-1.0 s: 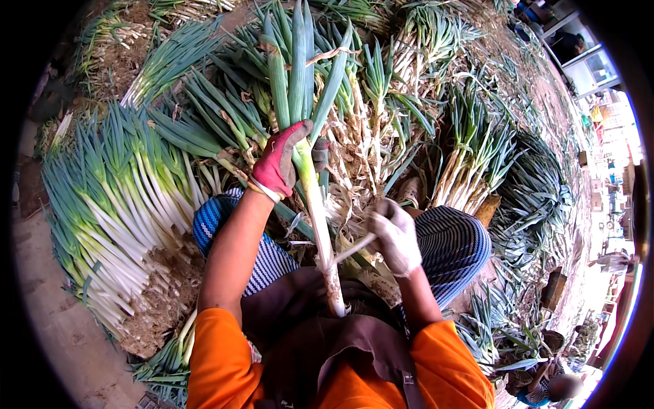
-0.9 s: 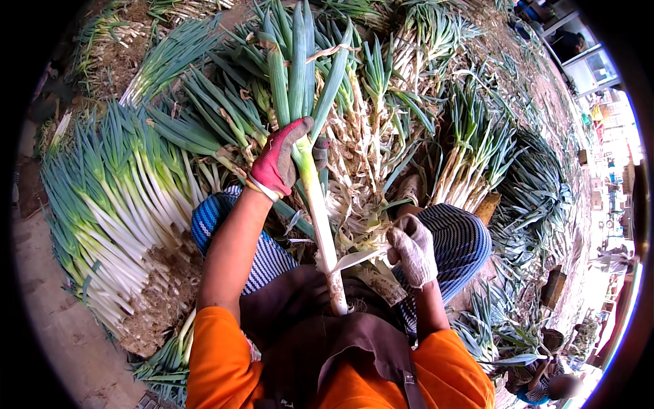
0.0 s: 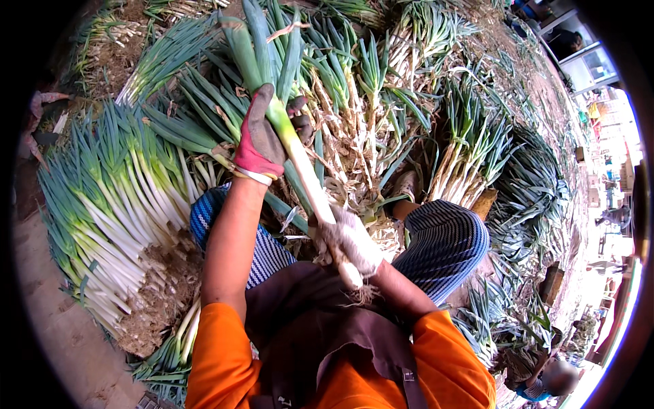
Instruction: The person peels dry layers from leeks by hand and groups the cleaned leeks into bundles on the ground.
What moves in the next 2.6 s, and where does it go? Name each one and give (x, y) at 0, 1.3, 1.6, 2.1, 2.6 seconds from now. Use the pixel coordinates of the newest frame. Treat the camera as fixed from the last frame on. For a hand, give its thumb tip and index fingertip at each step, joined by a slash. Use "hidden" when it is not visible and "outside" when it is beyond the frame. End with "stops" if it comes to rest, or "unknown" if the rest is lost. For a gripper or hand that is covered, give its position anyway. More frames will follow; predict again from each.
long leek with white stalk and green leaves: (285, 133) (297, 168) (299, 183) (290, 189) (280, 187)
left hand: (269, 89)/(292, 93) (305, 161)/(313, 169) (302, 182)/(314, 187) (307, 185)/(307, 188) (289, 180)/(296, 187)
right hand: (319, 224)/(312, 218) (306, 278)/(307, 266) (312, 293)/(308, 281) (324, 289)/(319, 281) (310, 287)/(320, 278)

